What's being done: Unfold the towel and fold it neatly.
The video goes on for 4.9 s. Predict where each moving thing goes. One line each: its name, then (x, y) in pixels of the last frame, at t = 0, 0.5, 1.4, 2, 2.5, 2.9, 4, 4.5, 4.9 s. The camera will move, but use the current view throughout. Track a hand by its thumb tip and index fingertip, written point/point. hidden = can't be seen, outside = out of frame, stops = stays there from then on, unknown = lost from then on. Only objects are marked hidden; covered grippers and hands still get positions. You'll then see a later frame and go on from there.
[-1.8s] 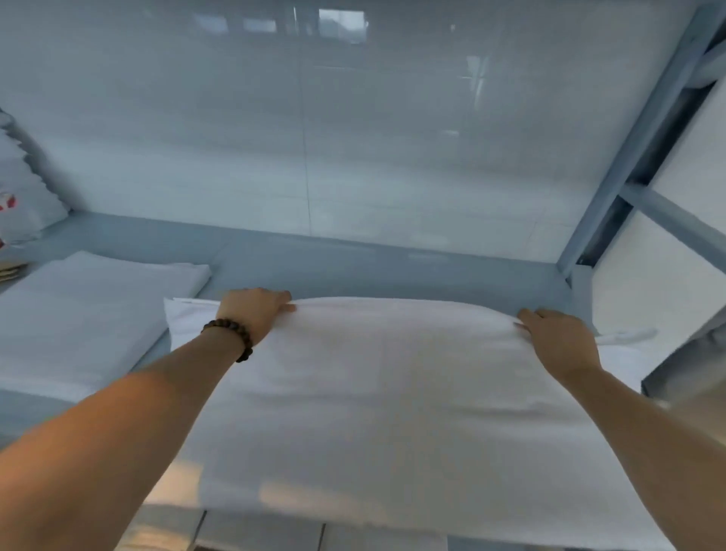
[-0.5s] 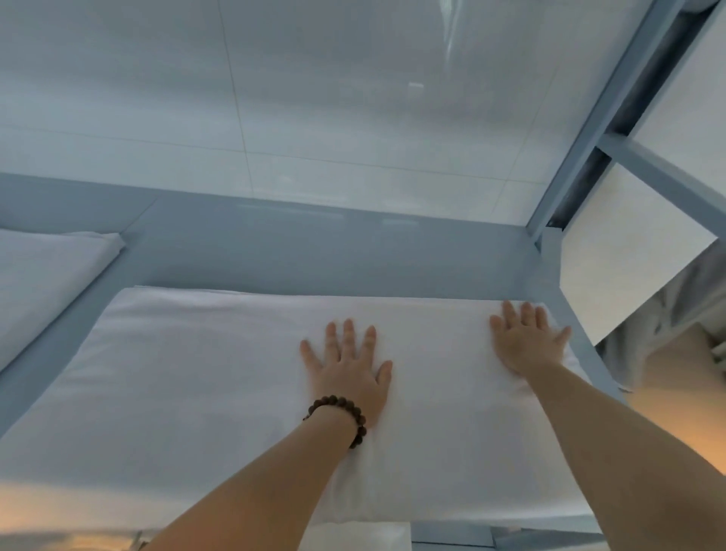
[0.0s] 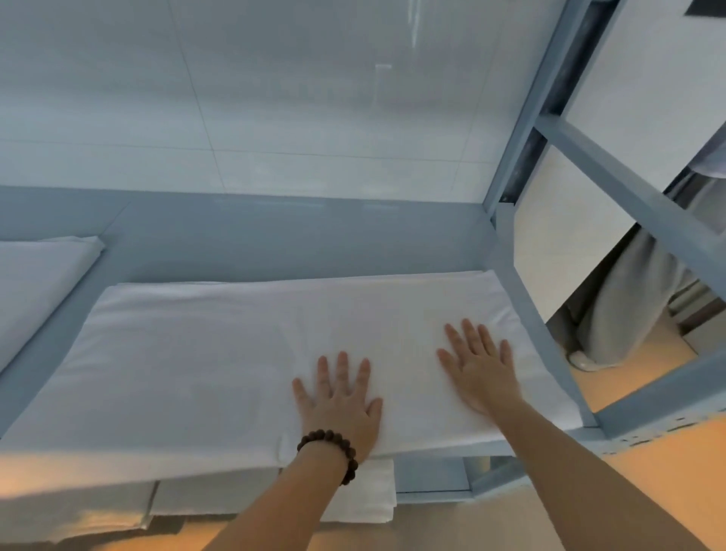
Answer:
white towel: (301, 366) (304, 370) (313, 375) (298, 368) (301, 365) (292, 337) (282, 343) (297, 339) (307, 317)
left hand: (375, 391)/(362, 353) (391, 425)/(374, 383) (198, 423)/(184, 381) (198, 365)/(203, 332) (196, 309)/(188, 284) (179, 362)/(172, 326) (349, 394)/(339, 359) (352, 396)/(342, 356) (316, 369)/(319, 335)
right hand: (444, 349)/(452, 321) (443, 399)/(452, 361) (230, 398)/(243, 358) (236, 341)/(249, 312) (247, 335)/(255, 306) (247, 310)/(262, 289) (368, 379)/(372, 347) (450, 368)/(454, 337) (435, 371)/(433, 334)

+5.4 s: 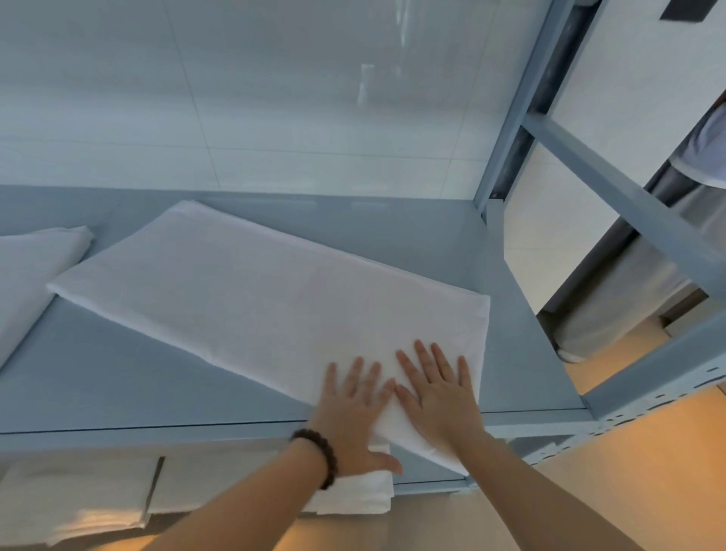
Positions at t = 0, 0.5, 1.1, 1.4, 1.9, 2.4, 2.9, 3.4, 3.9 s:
white towel: (301, 316) (303, 322) (249, 378) (151, 438) outside outside (148, 445) (248, 343) (273, 346)
left hand: (402, 453)/(391, 373) (426, 444)/(438, 399) (316, 503)/(341, 492) outside/(146, 522) outside unknown
right hand: (400, 381)/(403, 345) (443, 383)/(431, 353) (438, 462)/(431, 430) (398, 485)/(384, 487) (380, 550)/(370, 542) outside (282, 271)/(317, 254) (299, 240)/(306, 236) (314, 283)/(319, 272)

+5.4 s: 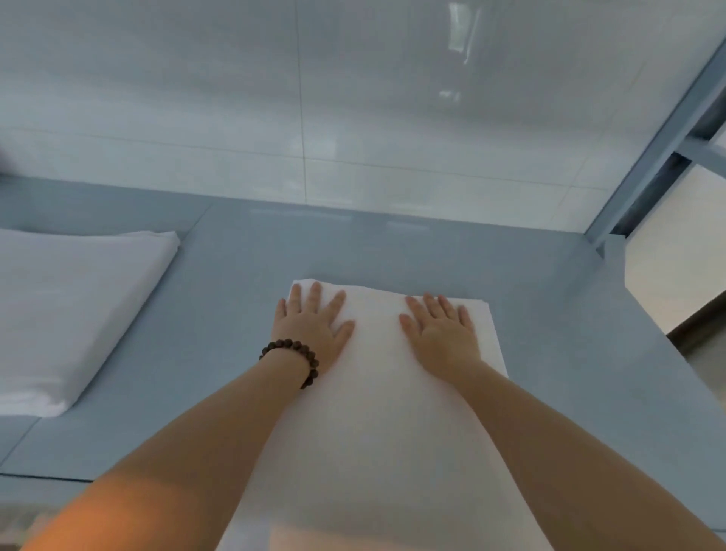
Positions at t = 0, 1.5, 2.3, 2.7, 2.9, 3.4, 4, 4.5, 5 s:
white towel: (383, 409) (379, 365) (415, 354) (413, 354) (410, 353) (402, 357) (380, 397) (331, 381) (280, 349)
left hand: (348, 319)/(339, 289) (315, 416)/(307, 374) (391, 422)/(377, 382) (356, 367)/(316, 329) (331, 333)/(290, 302) (316, 330)/(270, 306) (329, 408)/(313, 356) (260, 418)/(235, 368) (202, 399)/(202, 347)
right hand: (405, 315)/(411, 294) (322, 413)/(327, 371) (438, 421)/(449, 385) (396, 419)/(413, 377) (395, 418)/(411, 375) (393, 429)/(405, 379) (428, 458)/(427, 403) (386, 417)/(390, 368) (325, 376)/(343, 340)

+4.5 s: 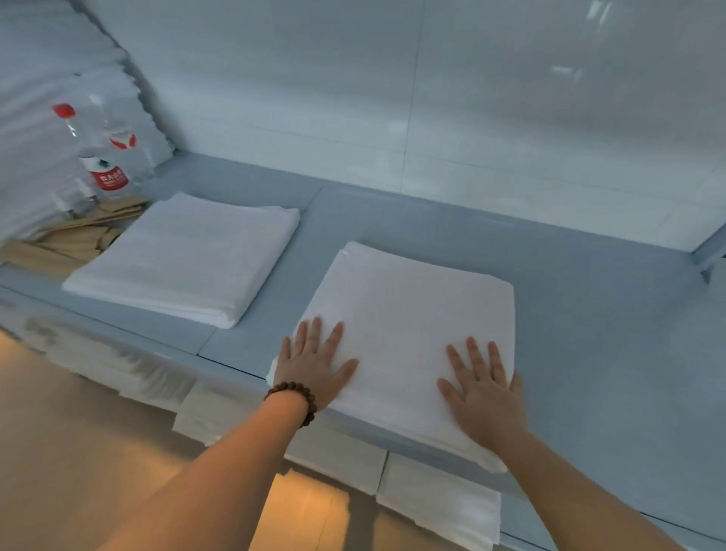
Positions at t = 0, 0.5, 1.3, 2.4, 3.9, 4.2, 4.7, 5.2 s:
white towel: (406, 341) (371, 311) (365, 309) (365, 309) (365, 309) (365, 309) (365, 309) hidden
white towel: (191, 256) (191, 256) (191, 256) (190, 280) (203, 224) (296, 248) (375, 300) (372, 306)
left hand: (352, 356)/(337, 319) (316, 335)/(316, 300) (242, 315)/(245, 284) (137, 260)/(148, 240) (150, 190)/(166, 184) (232, 205)/(248, 200) (314, 262)/(325, 256) (361, 287)/(366, 259)
right hand: (443, 377)/(452, 342) (401, 338)/(418, 313) (241, 313)/(251, 289) (235, 281)/(254, 260) (261, 227)/(268, 209) (370, 253)/(374, 230) (450, 300)/(448, 279) (379, 301)/(393, 278)

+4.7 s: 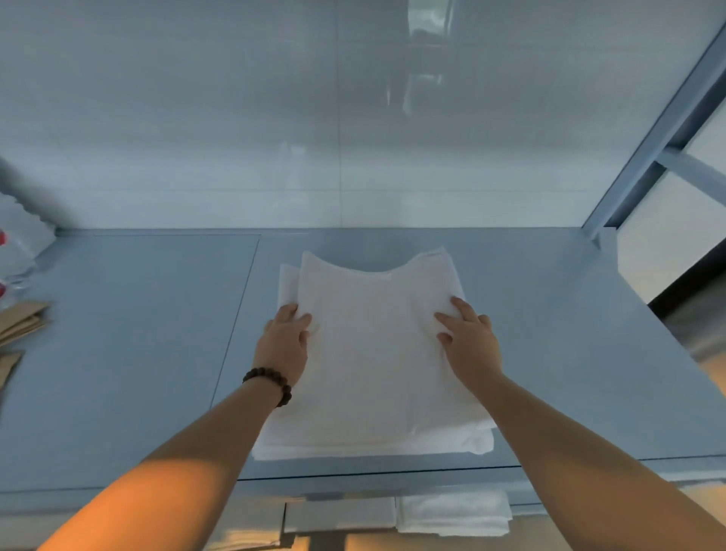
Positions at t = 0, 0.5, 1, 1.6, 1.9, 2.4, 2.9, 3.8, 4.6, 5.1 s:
white towel: (374, 352) (372, 358) (374, 357) (374, 366) (376, 369) (378, 369) (380, 375) (380, 385) (387, 402) (384, 408)
left hand: (301, 332)/(309, 321) (356, 343)/(350, 312) (320, 345)/(295, 320) (370, 400)/(361, 361) (339, 401)/(326, 357) (349, 390)/(329, 348) (336, 351)/(307, 320) (322, 382)/(304, 344) (324, 401)/(302, 359) (305, 402)/(289, 365)
right hand: (445, 332)/(435, 312) (380, 352)/(382, 324) (409, 350)/(409, 319) (376, 402)/(378, 366) (431, 387)/(427, 353) (429, 384)/(421, 351) (411, 318)/(418, 295) (433, 367)/(456, 332) (453, 395)/(463, 354) (447, 395)/(453, 346)

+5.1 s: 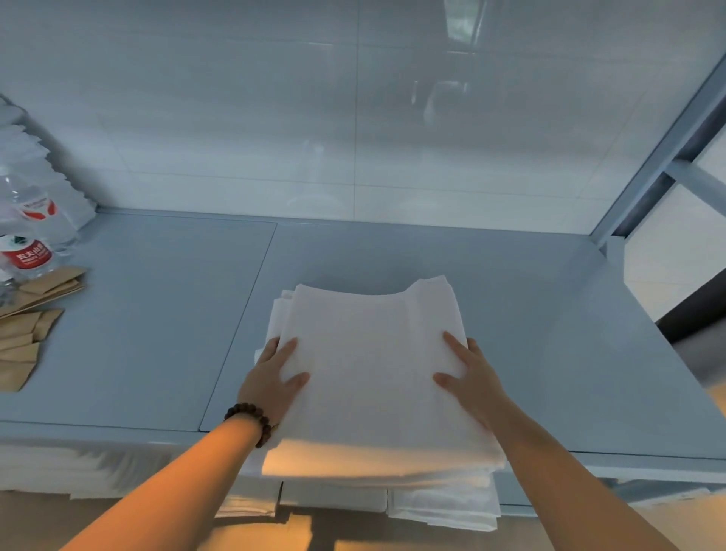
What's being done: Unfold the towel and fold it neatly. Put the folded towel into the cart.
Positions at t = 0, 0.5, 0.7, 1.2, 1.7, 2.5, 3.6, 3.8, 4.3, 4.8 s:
white towel: (374, 381) (282, 367) (188, 387) outside outside hidden outside outside outside outside
left hand: (304, 370)/(292, 337) (195, 378)/(172, 340) (83, 423)/(42, 387) outside unknown
right hand: (435, 374)/(444, 331) (347, 339)/(347, 292) (261, 342)/(254, 293) outside outside unknown

